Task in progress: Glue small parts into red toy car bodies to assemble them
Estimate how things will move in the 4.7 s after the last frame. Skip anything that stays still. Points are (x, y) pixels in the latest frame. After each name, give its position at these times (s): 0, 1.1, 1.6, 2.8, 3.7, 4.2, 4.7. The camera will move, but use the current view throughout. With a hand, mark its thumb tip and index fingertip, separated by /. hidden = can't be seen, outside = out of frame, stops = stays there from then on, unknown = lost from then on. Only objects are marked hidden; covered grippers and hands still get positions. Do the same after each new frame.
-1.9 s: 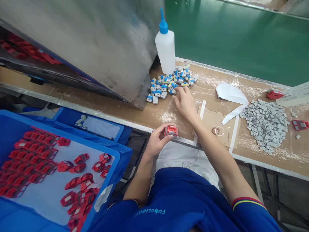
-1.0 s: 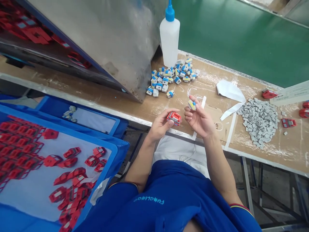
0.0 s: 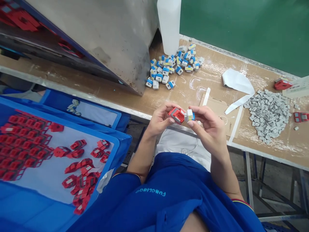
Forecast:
red toy car body: (177, 115) (190, 111) (202, 114) (218, 126) (220, 134) (210, 123) (211, 125)
blue, yellow and white toy part: (190, 115) (197, 114) (206, 121) (216, 138) (216, 144) (207, 135) (208, 136)
left hand: (176, 122)/(179, 110) (196, 119)/(192, 104) (207, 133)/(208, 107) (214, 147)/(221, 120) (211, 153)/(219, 125) (199, 143)/(206, 116) (204, 144)/(209, 120)
right hand: (186, 121)/(186, 109) (193, 118)/(196, 111) (205, 122)/(205, 107) (217, 144)/(221, 120) (214, 148)/(227, 128) (207, 142)/(215, 114) (210, 143)/(216, 118)

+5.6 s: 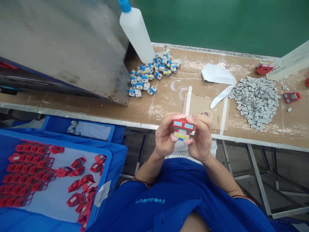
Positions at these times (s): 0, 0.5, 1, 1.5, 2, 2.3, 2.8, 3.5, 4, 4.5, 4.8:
red toy car body: (183, 126) (187, 126) (188, 121) (187, 124) (189, 122) (189, 124) (190, 133) (187, 134) (190, 132) (193, 121) (195, 70)
blue, yellow and white toy part: (182, 136) (187, 136) (188, 132) (187, 135) (189, 134) (189, 136) (188, 145) (185, 145) (187, 143) (205, 121) (205, 66)
left hand: (176, 142)/(181, 118) (184, 144)/(184, 118) (186, 141)/(185, 116) (185, 143)/(185, 117) (187, 144)/(186, 115) (188, 145)/(187, 117) (186, 153)/(188, 125) (180, 157)/(188, 126) (183, 152)/(191, 125) (205, 140)/(202, 116) (208, 74)/(202, 68)
right hand: (185, 142)/(186, 119) (190, 141)/(188, 119) (192, 137)/(188, 116) (192, 140)/(188, 117) (194, 139)/(188, 115) (192, 140)/(188, 117) (191, 150)/(192, 127) (189, 154)/(192, 127) (190, 152)/(198, 125) (214, 114)/(198, 111) (241, 119)/(231, 105)

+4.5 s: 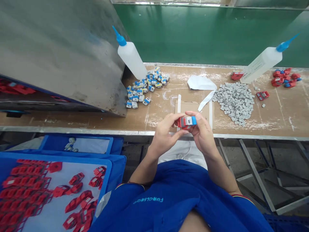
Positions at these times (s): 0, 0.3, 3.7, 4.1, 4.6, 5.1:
red toy car body: (182, 122) (182, 74) (208, 37) stops
blue, yellow and white toy part: (191, 121) (190, 72) (212, 33) stops
red toy car body: hidden hidden (54, 110) (159, 128) (180, 121) (181, 119)
left hand: (192, 135)/(187, 117) (189, 83)/(185, 79) (60, 91)/(63, 101) (164, 139)/(164, 131) (185, 128)/(185, 122) (182, 124)/(184, 115)
right hand: (196, 113)/(185, 114) (216, 115)/(210, 106) (222, 122)/(220, 121) (222, 123)/(219, 120) (223, 121)/(219, 120) (198, 113)/(196, 113)

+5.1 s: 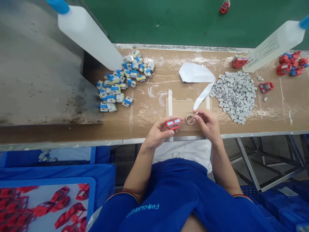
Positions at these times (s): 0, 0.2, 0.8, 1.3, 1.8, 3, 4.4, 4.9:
red toy car body: (173, 124) (173, 121) (177, 128) (178, 123) (180, 123) (180, 124) (178, 124) (177, 125)
thin glue applicator stick: (194, 117) (194, 116) (197, 118) (198, 117) (198, 116) (189, 121) (195, 119) (196, 119)
left hand: (175, 132)/(177, 118) (170, 125)/(176, 114) (181, 139)/(178, 121) (181, 133)/(177, 115) stops
right hand: (194, 115)/(191, 113) (193, 115)/(191, 116) (198, 116)/(194, 118) (203, 115)/(200, 116) (203, 113)/(201, 115) (189, 121)/(187, 123) (199, 120)/(195, 111) (213, 94)/(208, 92)

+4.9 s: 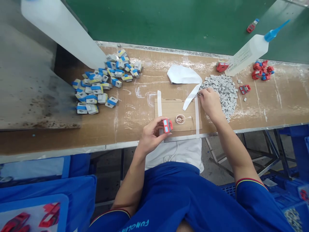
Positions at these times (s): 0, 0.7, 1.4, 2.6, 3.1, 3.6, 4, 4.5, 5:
red toy car body: (167, 126) (171, 131) (175, 131) (174, 133) (174, 133) (172, 132) stops
small gray plastic piece: hidden (201, 115) (181, 131) (178, 132) (177, 132) (176, 132) stops
left hand: (172, 134)/(168, 120) (175, 139)/(172, 124) (174, 137)/(176, 125) (174, 136)/(176, 125) (173, 136)/(176, 125) (172, 137)/(174, 125) stops
right hand: (201, 95)/(196, 94) (201, 115)/(198, 113) (179, 132)/(181, 130) (177, 132)/(179, 132) (176, 133)/(179, 133) stops

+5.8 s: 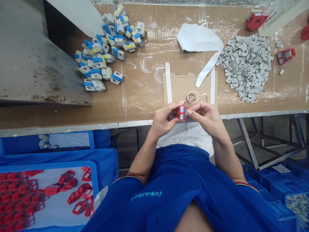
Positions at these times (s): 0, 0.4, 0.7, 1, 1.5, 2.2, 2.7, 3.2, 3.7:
small gray plastic piece: (187, 112) (187, 113) (188, 114) (187, 116) (189, 118) (189, 116) (187, 119) (187, 118) hidden
left hand: (182, 119)/(184, 103) (181, 119)/(184, 104) (182, 121)/(183, 105) (184, 125)/(185, 107) (183, 120)/(189, 110) (183, 121)/(188, 109) (183, 123)/(188, 112) (181, 121)/(188, 112) (183, 131)/(180, 116)
right hand: (185, 111)/(189, 114) (181, 113)/(188, 115) (185, 114)/(188, 116) (185, 117)/(189, 119) (185, 119)/(190, 120) (184, 118)/(191, 119) (182, 119)/(189, 121) (182, 120)/(188, 122) (184, 126)/(187, 122)

